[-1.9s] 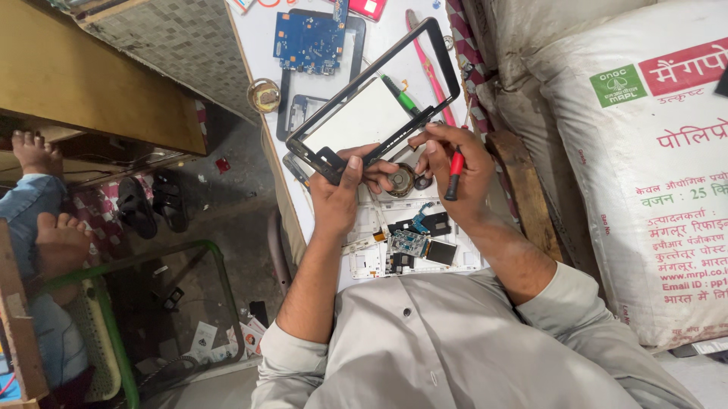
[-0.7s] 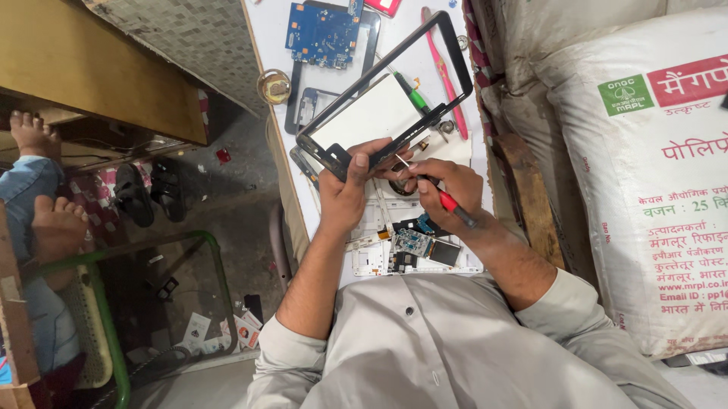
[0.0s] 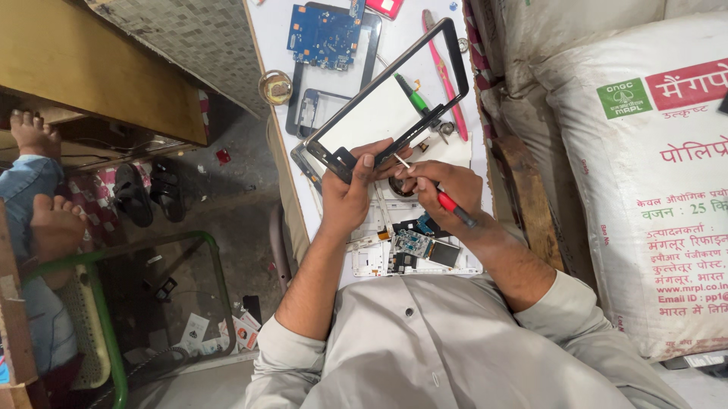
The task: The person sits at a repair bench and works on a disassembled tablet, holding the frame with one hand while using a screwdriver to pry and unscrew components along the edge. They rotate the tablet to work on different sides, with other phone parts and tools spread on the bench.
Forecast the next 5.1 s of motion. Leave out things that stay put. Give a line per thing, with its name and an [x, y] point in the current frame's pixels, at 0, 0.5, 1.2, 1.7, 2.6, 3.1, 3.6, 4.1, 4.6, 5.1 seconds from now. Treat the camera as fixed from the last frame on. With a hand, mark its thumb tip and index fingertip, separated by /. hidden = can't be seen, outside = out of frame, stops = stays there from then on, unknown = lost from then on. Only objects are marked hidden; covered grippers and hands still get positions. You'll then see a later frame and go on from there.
black tablet frame: [389, 100] [408, 112] [416, 117] [412, 117] [385, 107] stops
red-handled screwdriver: [441, 197] [451, 189] [458, 182] [446, 193] [487, 168] [482, 168] [479, 170] [479, 170] [482, 171] [476, 167]
left hand: [366, 156]/[387, 141] [378, 161]/[394, 144] [383, 162]/[397, 146] [381, 161]/[395, 146] [368, 155]/[386, 146] [365, 156]/[383, 143] [362, 154]/[382, 144] [359, 154]/[380, 143] stops
right hand: [421, 176]/[414, 170] [429, 171]/[419, 167] [439, 162]/[427, 163] [426, 173]/[414, 172] [474, 143]/[467, 134] [465, 149]/[455, 140] stops

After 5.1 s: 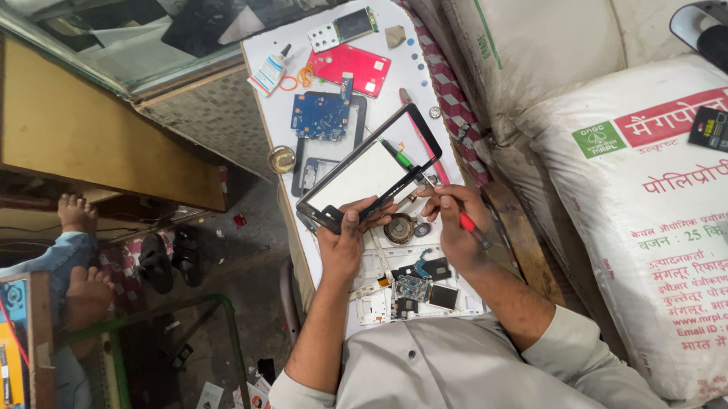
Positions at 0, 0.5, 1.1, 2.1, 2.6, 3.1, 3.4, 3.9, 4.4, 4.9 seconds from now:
black tablet frame: [371, 169] [371, 168] [372, 169] [372, 170] [372, 167] [375, 163] [377, 164] [400, 178] [403, 173] [399, 164]
red-handled screwdriver: [461, 216] [464, 216] [466, 215] [466, 215] [467, 211] [456, 219] [459, 215] [436, 230] [427, 231] [429, 224]
left hand: [352, 210]/[372, 199] [352, 208]/[374, 198] [354, 209]/[374, 198] [354, 210]/[374, 199] [354, 206]/[375, 196] [354, 204]/[375, 192] [358, 203]/[377, 191] [377, 205]/[381, 189] [375, 203]/[388, 190] [372, 205]/[388, 189]
right hand: [446, 198]/[440, 191] [448, 196]/[440, 188] [450, 195]/[442, 186] [450, 193]/[441, 186] [450, 191]/[441, 184] [438, 194]/[431, 190] [439, 192]/[431, 189] [413, 210]/[404, 208] [403, 218]/[395, 215] [405, 212]/[400, 207]

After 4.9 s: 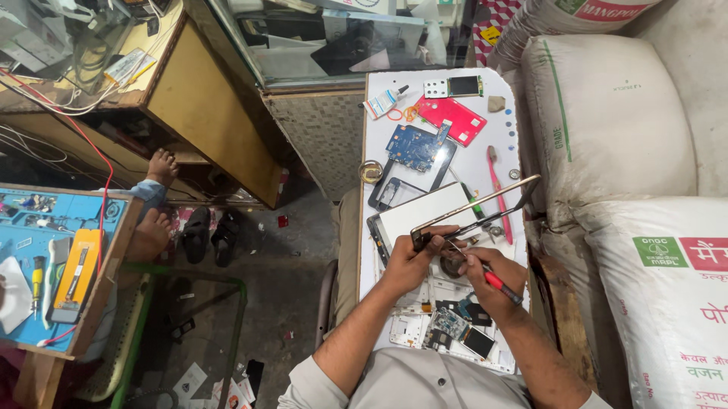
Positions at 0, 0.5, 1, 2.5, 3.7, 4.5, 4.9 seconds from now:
red-handled screwdriver: [487, 274] [487, 274] [484, 277] [476, 281] [486, 278] [477, 273] [473, 279]
right hand: [468, 255]/[464, 250] [465, 255]/[461, 249] [462, 259]/[460, 250] [453, 269]/[452, 259] [462, 264]/[459, 257] [456, 263]/[454, 252] [453, 263]/[453, 253]

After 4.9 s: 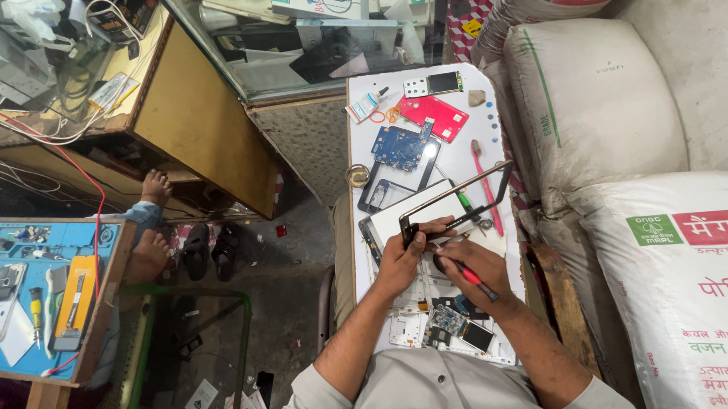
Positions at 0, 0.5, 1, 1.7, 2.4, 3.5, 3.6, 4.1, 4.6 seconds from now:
red-handled screwdriver: [465, 273] [479, 261] [477, 267] [476, 269] [484, 258] [476, 261] [476, 262] [484, 263] [500, 255]
right hand: [445, 258]/[444, 249] [456, 249]/[453, 241] [457, 250]/[455, 242] [456, 250]/[456, 242] [460, 244]/[460, 236] [460, 247]/[455, 238] [459, 248]/[455, 240] [467, 248]/[461, 241] [482, 234]/[468, 238]

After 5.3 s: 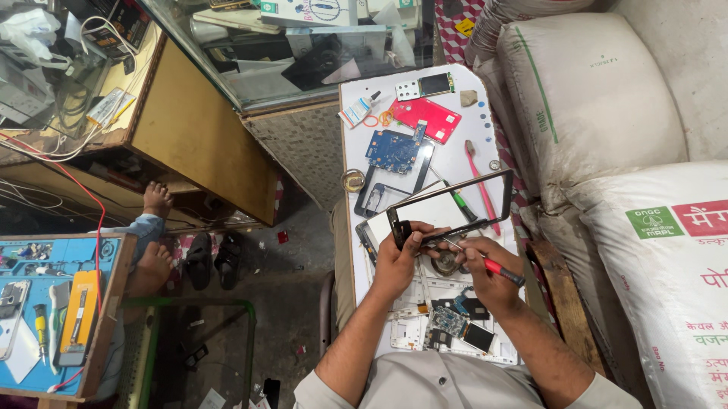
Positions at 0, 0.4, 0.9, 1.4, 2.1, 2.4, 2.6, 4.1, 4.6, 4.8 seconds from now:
black tablet frame: [449, 208] [442, 201] [447, 201] [424, 191] [437, 202] [438, 203] [439, 204] [448, 213] [439, 206] [441, 208]
red-handled screwdriver: [487, 262] [478, 265] [477, 259] [486, 266] [469, 275] stops
right hand: [466, 247]/[459, 242] [457, 254]/[455, 244] [459, 249]/[457, 235] [467, 254]/[465, 240] [451, 264]/[449, 250] stops

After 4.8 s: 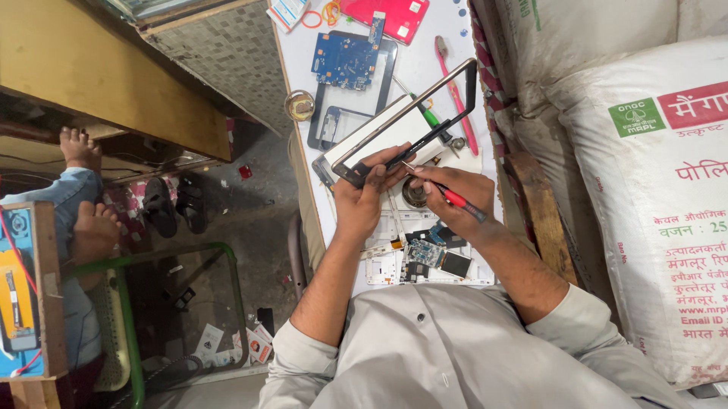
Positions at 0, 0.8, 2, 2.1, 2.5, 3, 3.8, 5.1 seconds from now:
black tablet frame: [407, 122] [413, 129] [406, 123] [402, 122] [407, 123] [419, 131] [424, 134] [434, 140]
left hand: [379, 165]/[395, 150] [380, 165]/[398, 153] [377, 165]/[394, 151] [375, 164]/[393, 150] [378, 165]/[396, 152] [385, 170]/[399, 155] [389, 168]/[400, 152] [392, 173]/[406, 158]

